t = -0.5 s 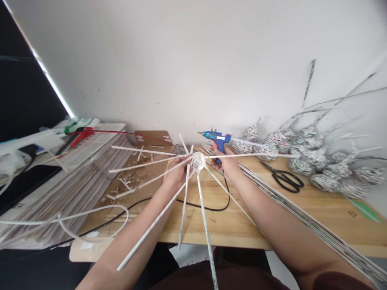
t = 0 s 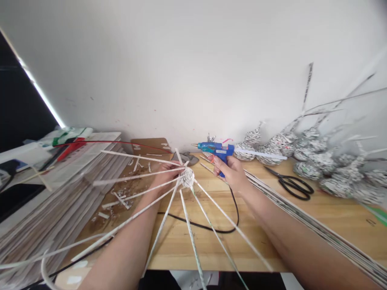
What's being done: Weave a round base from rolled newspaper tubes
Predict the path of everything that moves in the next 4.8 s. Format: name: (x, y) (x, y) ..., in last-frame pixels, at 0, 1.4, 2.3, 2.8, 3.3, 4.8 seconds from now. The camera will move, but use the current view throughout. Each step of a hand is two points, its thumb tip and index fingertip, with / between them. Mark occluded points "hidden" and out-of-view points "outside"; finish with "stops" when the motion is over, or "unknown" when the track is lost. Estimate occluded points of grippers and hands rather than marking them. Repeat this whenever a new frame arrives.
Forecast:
woven newspaper base with spokes: (187, 177) (194, 178) (201, 181) (196, 181) (196, 180) (191, 175)
blue hot glue gun: (219, 151) (216, 151) (197, 149) (186, 151) (191, 150) (191, 147)
left hand: (186, 168)/(183, 167) (190, 172)/(189, 171) (198, 173)/(198, 168) (192, 172)/(192, 168) (190, 173)/(193, 167) (181, 169)/(189, 163)
right hand: (214, 158)/(209, 160) (213, 158)/(210, 159) (195, 156)/(194, 152) (187, 160)/(190, 159) (198, 141)/(199, 138) (186, 139)/(190, 137)

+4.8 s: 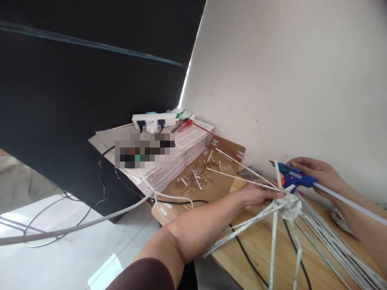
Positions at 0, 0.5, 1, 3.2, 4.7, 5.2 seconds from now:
woven newspaper base with spokes: (290, 207) (293, 215) (285, 204) (282, 209) (285, 217) (285, 217)
blue hot glue gun: (293, 176) (290, 174) (288, 172) (233, 183) stops
left hand: (286, 196)/(284, 191) (288, 194)/(286, 191) (284, 194)/(279, 188) (286, 200)/(275, 190) (267, 211)/(273, 212) (278, 201)/(281, 208)

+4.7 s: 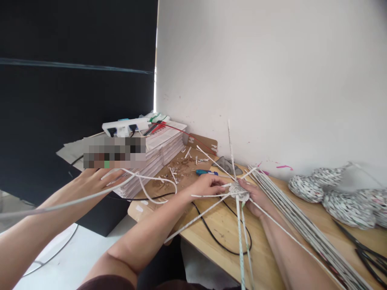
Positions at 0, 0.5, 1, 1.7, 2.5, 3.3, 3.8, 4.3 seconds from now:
left hand: (226, 190)/(231, 190) (230, 179)/(237, 185) (231, 171)/(240, 171) (241, 168)/(238, 176) (234, 172)/(232, 177) (236, 182)/(235, 180) (235, 182)/(234, 178) (234, 187)/(237, 182)

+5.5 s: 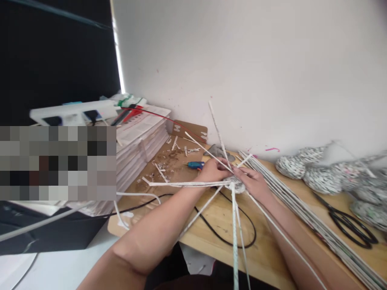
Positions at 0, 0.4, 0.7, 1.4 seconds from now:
woven newspaper base with spokes: (236, 185) (234, 175) (233, 174) (236, 180)
left hand: (235, 175)/(232, 167) (230, 164)/(228, 161) (229, 165)/(229, 163) (233, 169)/(233, 167)

